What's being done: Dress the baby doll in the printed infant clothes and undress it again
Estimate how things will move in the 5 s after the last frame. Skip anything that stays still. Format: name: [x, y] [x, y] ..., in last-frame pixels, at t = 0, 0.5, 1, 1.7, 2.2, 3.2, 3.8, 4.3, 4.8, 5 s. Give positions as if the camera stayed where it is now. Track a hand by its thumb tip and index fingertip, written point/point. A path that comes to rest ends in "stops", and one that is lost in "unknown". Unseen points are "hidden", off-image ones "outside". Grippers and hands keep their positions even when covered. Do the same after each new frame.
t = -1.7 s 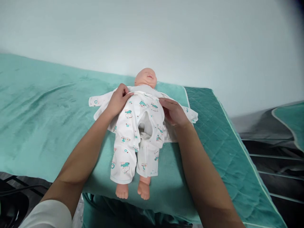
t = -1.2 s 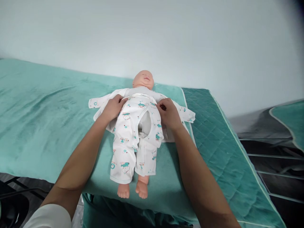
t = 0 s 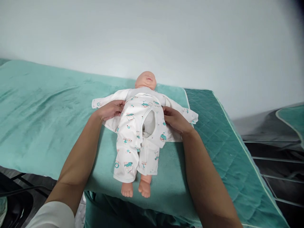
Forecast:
left hand: [126, 110]/[128, 108] [126, 112]/[128, 107] [126, 110]/[125, 109] [124, 104]/[121, 107] [131, 106]/[132, 105] [132, 107]/[135, 103] [133, 104]/[134, 104] [133, 104]/[134, 102] unknown
right hand: [157, 116]/[159, 115] [154, 112]/[158, 112] [153, 116]/[153, 112] [158, 112]/[154, 113] [153, 113]/[151, 109] [151, 113]/[149, 107] [152, 109]/[151, 109] [152, 109]/[151, 106] [157, 108]/[154, 106] [161, 106]/[160, 105]

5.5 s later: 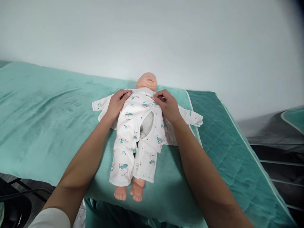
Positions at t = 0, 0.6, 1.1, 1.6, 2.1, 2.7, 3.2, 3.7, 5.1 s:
white printed infant pants: [138, 133] [140, 132] [140, 133] [138, 131] [139, 135] [133, 154] [136, 136] [135, 149] [146, 153]
left hand: [131, 93]/[134, 93] [141, 91]/[137, 91] [133, 92]/[134, 91] [120, 115]/[124, 112] [114, 148]/[114, 150] [113, 146]/[111, 152] [114, 125]/[115, 123] [113, 127]/[115, 125] [120, 143]/[118, 149]
right hand: [152, 97]/[154, 99] [153, 95]/[150, 100] [154, 94]/[153, 97] [161, 114]/[157, 104] [146, 183]/[146, 178] [142, 221]/[143, 225] [124, 181]/[122, 177] [124, 195]/[125, 201] [162, 151]/[163, 156]

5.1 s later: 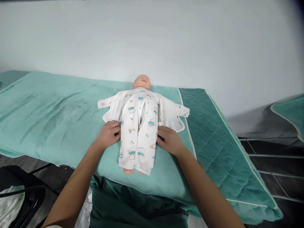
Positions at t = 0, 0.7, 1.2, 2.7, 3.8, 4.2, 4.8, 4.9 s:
left hand: [120, 130]/[119, 135] [110, 110]/[107, 112] [109, 103]/[108, 107] [143, 86]/[143, 86] [141, 89]/[141, 86] [141, 91]/[144, 88] stops
right hand: [154, 135]/[155, 139] [171, 113]/[174, 116] [149, 89]/[150, 96] [145, 87]/[144, 87] [140, 95]/[142, 87] [141, 93]/[143, 88] [148, 93]/[142, 93] [147, 94]/[142, 92]

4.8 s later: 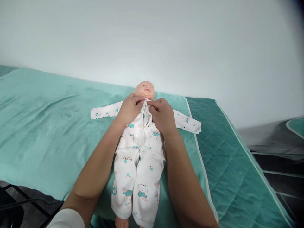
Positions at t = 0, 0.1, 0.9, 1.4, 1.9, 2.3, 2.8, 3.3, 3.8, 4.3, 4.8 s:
left hand: [141, 102]/[147, 101] [141, 103]/[146, 100] [143, 113]/[141, 115] [143, 112]/[143, 115] [145, 113]/[145, 118] [144, 114]/[145, 118] [143, 114]/[144, 118] [141, 115]/[142, 117] [141, 119]/[140, 121] [143, 129]/[141, 129] [147, 127]/[142, 127]
right hand: [152, 106]/[145, 104] [151, 106]/[145, 103] [150, 114]/[150, 115] [149, 115]/[147, 112] [143, 119]/[146, 115] [143, 121]/[143, 113] [143, 121]/[141, 110] [141, 122]/[143, 111] [140, 131]/[149, 132] [152, 129]/[151, 129] [146, 126]/[147, 126]

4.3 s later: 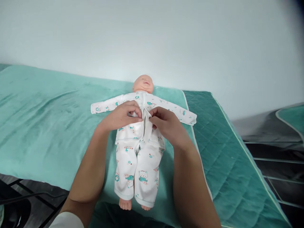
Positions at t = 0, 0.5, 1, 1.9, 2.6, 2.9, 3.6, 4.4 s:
left hand: [143, 119]/[141, 120] [146, 117]/[141, 118] [147, 118]/[141, 117] [147, 119]/[140, 116] [145, 119]/[141, 117] [145, 121]/[140, 118] [139, 121]/[139, 116] [137, 122]/[136, 116]
right hand: [151, 119]/[150, 120] [146, 116]/[147, 116] [143, 122]/[146, 118] [140, 124]/[142, 118] [142, 125]/[144, 116] [142, 124]/[144, 116] [142, 125]/[143, 116] [140, 123]/[141, 115]

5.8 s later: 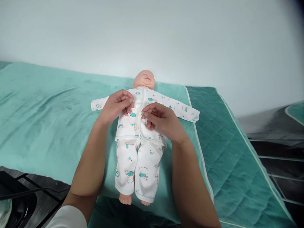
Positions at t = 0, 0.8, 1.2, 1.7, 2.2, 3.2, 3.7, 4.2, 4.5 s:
white printed infant pants: [139, 153] [139, 153] [139, 153] [139, 153] [139, 153] [137, 158] [137, 160] [136, 164] [134, 165]
left hand: [135, 100]/[133, 100] [116, 105]/[124, 94] [97, 110]/[98, 98] [92, 106]/[96, 98] [117, 132]/[120, 125] [140, 148]/[143, 136] [117, 179]/[121, 173] [113, 194]/[115, 198] [110, 195]/[113, 198]
right hand: [143, 114]/[143, 112] [156, 103]/[153, 97] [176, 119]/[180, 108] [181, 121]/[187, 111] [159, 145]/[159, 136] [149, 139]/[142, 134] [140, 189]/[136, 187] [130, 196]/[126, 192] [132, 206]/[130, 201]

